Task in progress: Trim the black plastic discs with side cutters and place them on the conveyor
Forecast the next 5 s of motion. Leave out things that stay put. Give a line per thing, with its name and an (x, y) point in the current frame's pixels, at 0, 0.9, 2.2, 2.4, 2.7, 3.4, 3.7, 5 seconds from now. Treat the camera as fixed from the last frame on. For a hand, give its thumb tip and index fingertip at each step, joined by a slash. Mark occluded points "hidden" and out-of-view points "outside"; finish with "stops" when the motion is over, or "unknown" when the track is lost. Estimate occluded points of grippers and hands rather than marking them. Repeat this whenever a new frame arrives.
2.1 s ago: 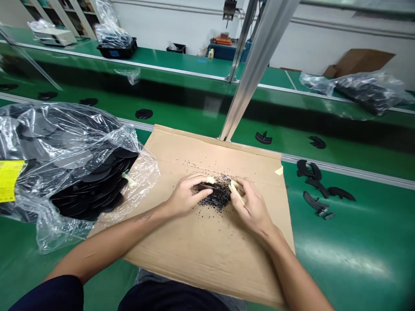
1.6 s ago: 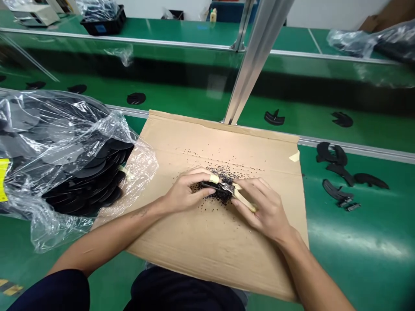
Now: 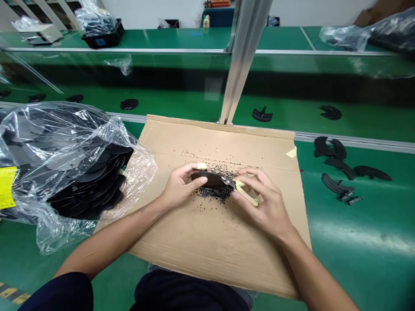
yellow-handled side cutters: (241, 188) (238, 192) (234, 194) (236, 191) (237, 190) (268, 183) (267, 186) (275, 187)
black plastic disc assembly: (209, 179) (211, 188) (211, 191) (210, 190) (211, 190) (200, 114) (192, 113) (164, 112)
left hand: (208, 177)/(207, 170) (211, 188)/(212, 180) (211, 191)/(215, 184) (211, 190)/(214, 183) (212, 191)/(216, 182) (200, 112)/(202, 115) (200, 105)/(201, 106) (240, 190)/(243, 170)
right hand: (233, 191)/(231, 181) (233, 193)/(233, 179) (233, 192)/(231, 186) (233, 192)/(231, 186) (233, 189)/(232, 181) (265, 183)/(268, 176) (263, 187)/(267, 180) (247, 192)/(237, 172)

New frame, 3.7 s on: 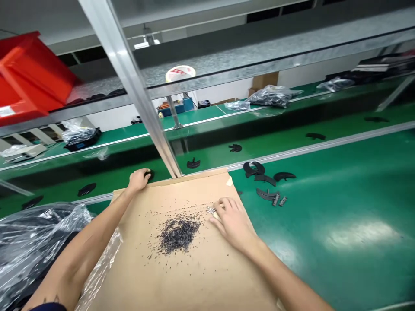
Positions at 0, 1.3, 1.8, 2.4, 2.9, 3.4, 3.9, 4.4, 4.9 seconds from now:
yellow-handled side cutters: (215, 213) (205, 212) stops
black plastic disc assembly: (149, 175) (101, 190) stops
curved black plastic piece: hidden (178, 231) (177, 218) (177, 228) (176, 236) (172, 239) (172, 238) (171, 236) (167, 241)
flat black plastic disc: hidden hidden hidden (148, 223) (165, 239) (163, 240) (164, 240) (165, 238) (161, 242)
left hand: (150, 169)/(152, 169) (168, 224)/(172, 208) (53, 249)/(56, 255) (144, 222)/(141, 212) (163, 232)/(167, 224) (164, 233)/(164, 223) (165, 234)/(165, 220) (164, 234)/(167, 228) (167, 245)/(169, 231)
right hand: (211, 216)/(213, 208) (172, 224)/(174, 211) (169, 217)/(180, 212) (172, 224)/(179, 219) (169, 230)/(171, 232) (167, 232)/(171, 236) (164, 235)/(176, 239) (168, 237)/(173, 237) (169, 244)/(169, 244)

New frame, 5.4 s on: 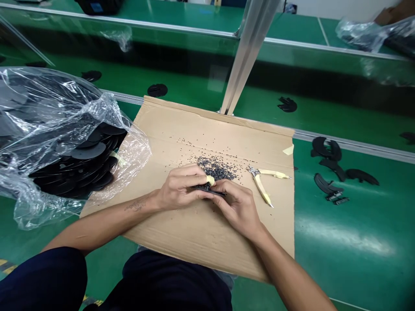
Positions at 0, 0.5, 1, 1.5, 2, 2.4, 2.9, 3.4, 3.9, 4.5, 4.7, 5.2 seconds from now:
yellow-handled side cutters: (263, 181) (263, 181) (263, 181) (263, 181) (263, 181) (263, 181) (263, 181) (263, 181) (263, 181) (260, 175) (246, 159) (231, 180)
curved black plastic piece: (213, 190) (213, 190) (211, 190) (211, 191) (210, 190) (209, 190) (208, 190) (202, 195) (206, 187) (201, 167) (199, 167) (203, 172)
flat black plastic disc: (206, 188) (206, 187) (206, 188) (206, 189) (205, 188) (204, 189) (204, 189) (199, 193) (203, 187) (198, 167) (197, 166) (201, 171)
left hand: (214, 194)/(216, 182) (213, 193)/(214, 183) (215, 198)/(219, 181) (213, 197)/(219, 183) (213, 195)/(216, 183) (215, 197)/(217, 185) (215, 198)/(218, 187) (212, 189)/(212, 189) (208, 182)/(217, 184) (203, 160)/(205, 154) (204, 163)/(206, 157) (208, 175)/(211, 166)
right hand: (210, 192)/(212, 195) (209, 194)/(209, 196) (212, 193)/(210, 195) (212, 193)/(210, 197) (210, 195)/(208, 196) (212, 193)/(208, 195) (211, 194)/(209, 198) (213, 193)/(211, 189) (218, 187)/(215, 186) (256, 177)/(263, 165) (244, 165)/(242, 150) (227, 185)/(227, 169)

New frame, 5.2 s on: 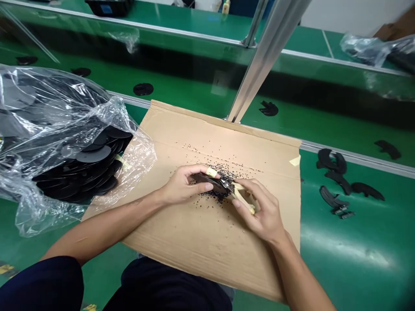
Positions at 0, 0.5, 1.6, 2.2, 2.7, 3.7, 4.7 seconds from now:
yellow-handled side cutters: (239, 192) (239, 193) (243, 204) (258, 193) (241, 197) (241, 200) (242, 200)
curved black plastic piece: (210, 182) (210, 184) (217, 180) (218, 189) (213, 193) (214, 198) (214, 196)
flat black plastic disc: (207, 181) (208, 183) (215, 179) (215, 187) (211, 192) (213, 196) (212, 195)
left hand: (216, 186)/(218, 176) (217, 187)/(219, 180) (212, 179)/(208, 170) (212, 187)/(219, 181) (213, 193)/(220, 185) (212, 191)/(221, 189) (218, 201)/(223, 192)
right hand: (234, 196)/(234, 181) (233, 197)/(232, 180) (234, 202)/(227, 191) (256, 198)/(244, 183) (233, 199)/(233, 184) (235, 199)/(236, 186) (233, 201)/(232, 191)

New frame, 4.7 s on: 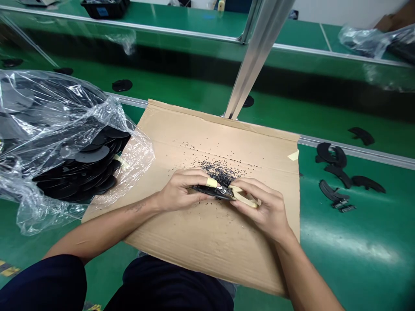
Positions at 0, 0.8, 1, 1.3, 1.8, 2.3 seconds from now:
yellow-handled side cutters: (239, 194) (240, 196) (240, 195) (245, 191) (246, 188) (244, 193)
curved black plastic piece: (211, 192) (213, 198) (213, 197) (212, 194) (212, 189) (210, 181)
flat black plastic disc: (209, 191) (211, 196) (211, 196) (209, 193) (209, 188) (208, 180)
left hand: (215, 196)/(220, 187) (214, 195)/(222, 189) (213, 192)/(221, 189) (212, 188)/(219, 186) (209, 182)/(216, 182) (206, 179)/(214, 175)
right hand: (231, 197)/(229, 187) (231, 198)/(228, 191) (233, 197)/(229, 187) (238, 194)/(237, 181) (241, 188)/(243, 176) (238, 194)/(238, 181)

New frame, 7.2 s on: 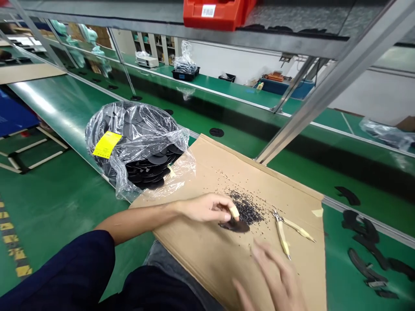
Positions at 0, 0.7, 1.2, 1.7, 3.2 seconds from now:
curved black plastic piece: (235, 225) (245, 233) (252, 229) (248, 229) (253, 228)
flat black plastic disc: hidden hidden (243, 199) (243, 214) (240, 219)
left hand: (236, 221)/(236, 218) (179, 156)/(179, 158) (232, 196)/(240, 197) (236, 210)/(242, 209) (240, 232)/(251, 221)
right hand: (234, 278)/(234, 252) (244, 222)/(241, 224) (258, 216)/(247, 214) (254, 218)/(242, 215) (248, 224)/(244, 224)

